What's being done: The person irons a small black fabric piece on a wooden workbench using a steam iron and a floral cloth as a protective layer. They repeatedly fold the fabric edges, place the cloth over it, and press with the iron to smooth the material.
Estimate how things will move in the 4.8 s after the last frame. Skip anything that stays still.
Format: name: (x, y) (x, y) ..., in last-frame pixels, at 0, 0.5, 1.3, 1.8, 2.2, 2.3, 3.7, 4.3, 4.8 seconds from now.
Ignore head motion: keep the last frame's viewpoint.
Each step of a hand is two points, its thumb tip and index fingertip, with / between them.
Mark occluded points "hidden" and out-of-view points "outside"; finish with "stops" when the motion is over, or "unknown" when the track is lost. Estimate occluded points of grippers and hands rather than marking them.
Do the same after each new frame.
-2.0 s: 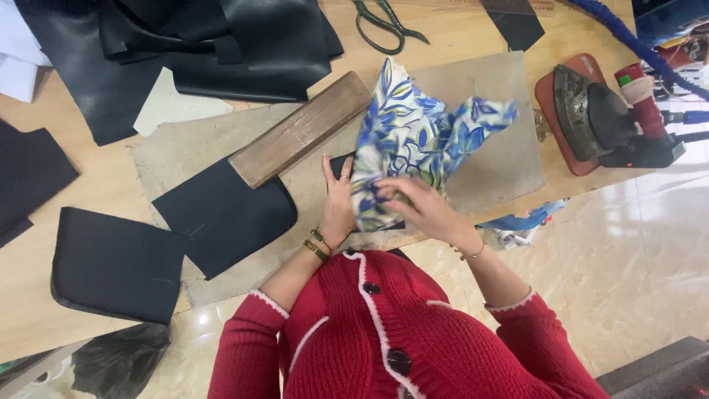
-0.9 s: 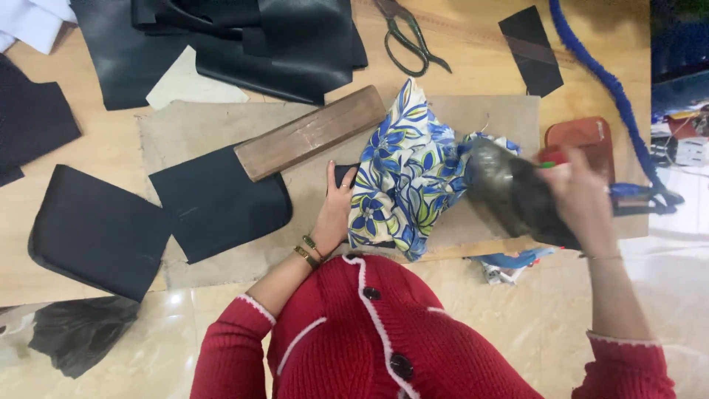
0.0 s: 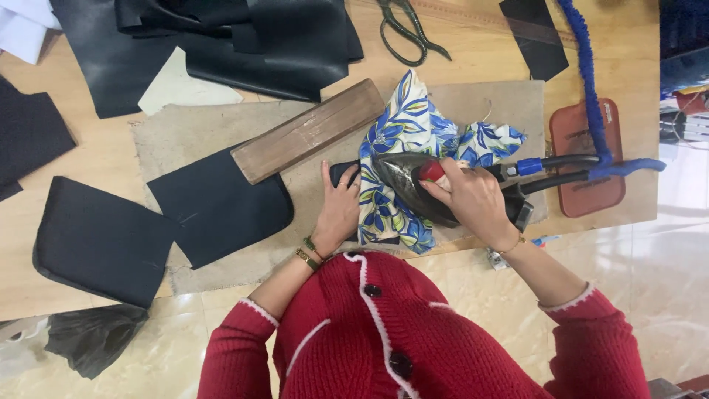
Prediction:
small black fabric piece: (345, 174) (340, 204) (336, 207) (338, 211) (339, 211) (339, 210) (335, 206) (334, 208) (337, 201)
steam iron with red handle: (441, 188) (435, 187) (430, 185) (413, 180) (417, 179) (420, 180) (417, 176) stops
left hand: (375, 202)/(377, 176) (347, 192)/(354, 171) (346, 197)/(337, 171) (343, 192)/(334, 172) (338, 196)/(334, 182) (341, 200)/(341, 185) (353, 203)/(339, 168) (342, 200)/(327, 202) (344, 200)/(349, 190)
right hand: (425, 186)/(446, 172) (423, 185)/(441, 171) (417, 182)/(434, 165) (391, 168)/(413, 156) (395, 165)/(418, 153) (398, 165)/(421, 154) (403, 176)/(419, 155) (396, 167)/(417, 151) (398, 166)/(419, 151)

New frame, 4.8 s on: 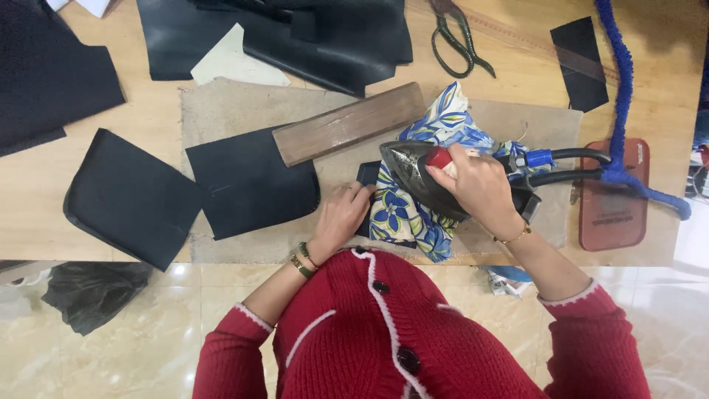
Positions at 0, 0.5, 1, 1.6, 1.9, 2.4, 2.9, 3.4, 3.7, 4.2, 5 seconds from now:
small black fabric piece: (369, 194) (378, 197) (378, 197) (378, 197) (378, 197) (378, 197) (378, 197) (397, 195) (396, 197) (393, 200) (391, 200)
blue floral cloth: (432, 161) (432, 161) (432, 161) (432, 161) (432, 161) (440, 163) (439, 165) (490, 109) (485, 116) stops
steam iron with red handle: (450, 180) (467, 200) (494, 225) (542, 200) (548, 166) (563, 166) stops
wooden block: (349, 124) (349, 124) (381, 144) (375, 146) (375, 145) (376, 138) (323, 80) stops
left hand: (369, 196)/(376, 187) (365, 143)/(377, 98) (383, 172)/(420, 152) (373, 171)/(420, 164) (372, 166)/(421, 165) (377, 164)/(425, 147) (342, 101)/(366, 61) (400, 160)/(402, 149) (393, 154)/(391, 149) (376, 182)/(383, 170) (384, 161)/(381, 158)
right hand: (429, 171)/(452, 160) (449, 194)/(473, 190) (474, 221)/(498, 217) (540, 173)/(564, 172) (550, 128)/(574, 130) (415, 210)/(429, 190) (453, 185)/(452, 181) (467, 127)/(463, 115) (421, 165)/(414, 157) (401, 158)/(404, 156) (392, 183)/(400, 168)

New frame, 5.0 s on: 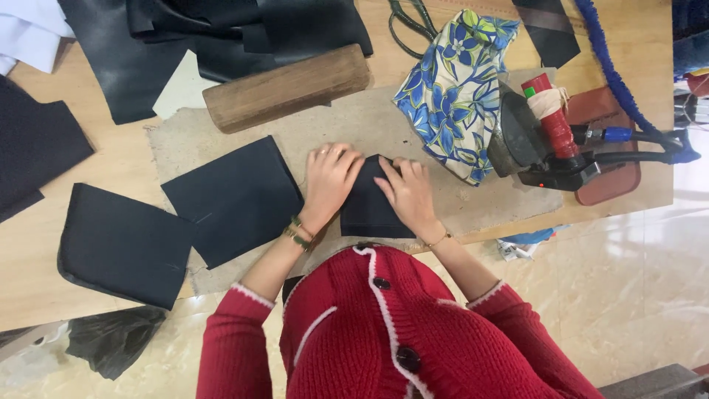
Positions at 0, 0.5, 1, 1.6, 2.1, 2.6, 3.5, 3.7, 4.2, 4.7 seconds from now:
small black fabric piece: (373, 199) (383, 206) (381, 207) (383, 186) (382, 174) (376, 187) (380, 187) (380, 186) (371, 189) (373, 188)
left hand: (363, 159)/(360, 156) (381, 165)/(378, 157) (376, 173)/(372, 169) (351, 168)/(351, 172) (351, 162)/(347, 172) (338, 162)/(338, 157) (355, 156)/(354, 145) (360, 154)/(361, 143) (350, 158)/(346, 156) (353, 154)/(350, 148)
right hand: (376, 179)/(381, 162) (409, 180)/(405, 173) (399, 173)/(392, 169) (380, 134)/(380, 119) (363, 184)/(361, 183) (422, 168)/(419, 162) (419, 169)/(419, 154) (420, 168)/(419, 154) (410, 165)/(411, 144) (416, 156)/(412, 142)

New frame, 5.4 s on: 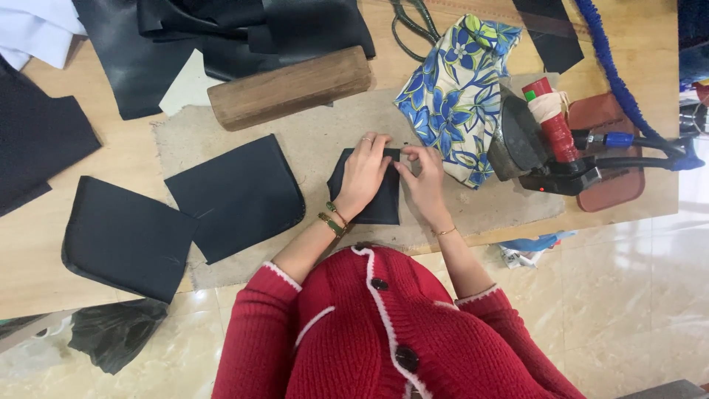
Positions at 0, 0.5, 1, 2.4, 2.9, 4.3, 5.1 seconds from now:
small black fabric piece: (369, 186) (369, 188) (369, 190) (365, 190) (365, 192) (359, 189) (354, 180)
left hand: (388, 158)/(389, 141) (391, 157)/(387, 151) (387, 166)/(387, 164) (342, 160)/(349, 154) (344, 161)/(349, 157) (345, 152)/(343, 151) (364, 143)/(364, 140)
right hand: (398, 164)/(404, 152) (400, 158)/(397, 144) (400, 160)/(400, 163) (403, 175)/(395, 161) (403, 176)/(395, 161) (395, 166)/(399, 159) (396, 182)/(394, 174)

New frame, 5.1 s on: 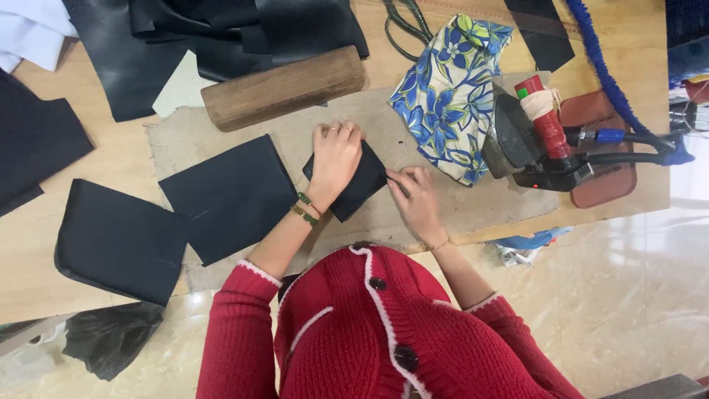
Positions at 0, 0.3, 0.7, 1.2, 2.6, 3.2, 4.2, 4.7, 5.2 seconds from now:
left hand: (359, 142)/(358, 139) (380, 188)/(361, 142) (371, 181)/(361, 142) (376, 175)/(363, 142) (370, 182)/(368, 147) (373, 166)/(364, 149) (378, 174)/(365, 149) (376, 178)/(365, 149) (381, 176)/(365, 148)
right hand: (390, 180)/(388, 172) (389, 182)/(387, 174) (389, 191)/(386, 175) (390, 192)/(386, 176) (389, 195)/(385, 179) (389, 194)/(385, 179) (388, 203)/(386, 182) stops

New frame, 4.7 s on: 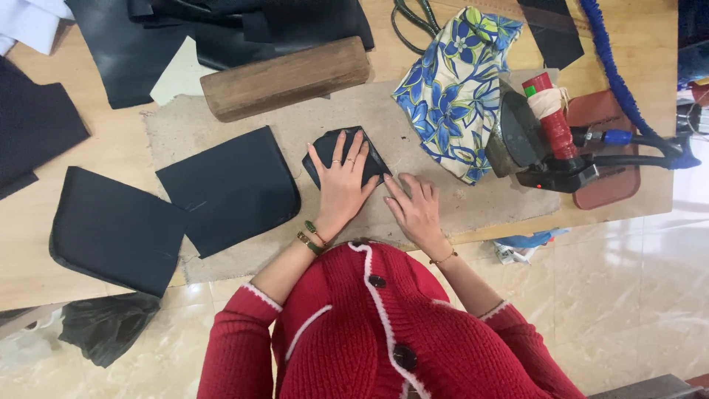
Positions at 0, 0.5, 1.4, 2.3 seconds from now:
right hand: (387, 198)/(385, 178) (390, 197)/(388, 176) (387, 195)/(386, 175) (443, 149)/(441, 150)

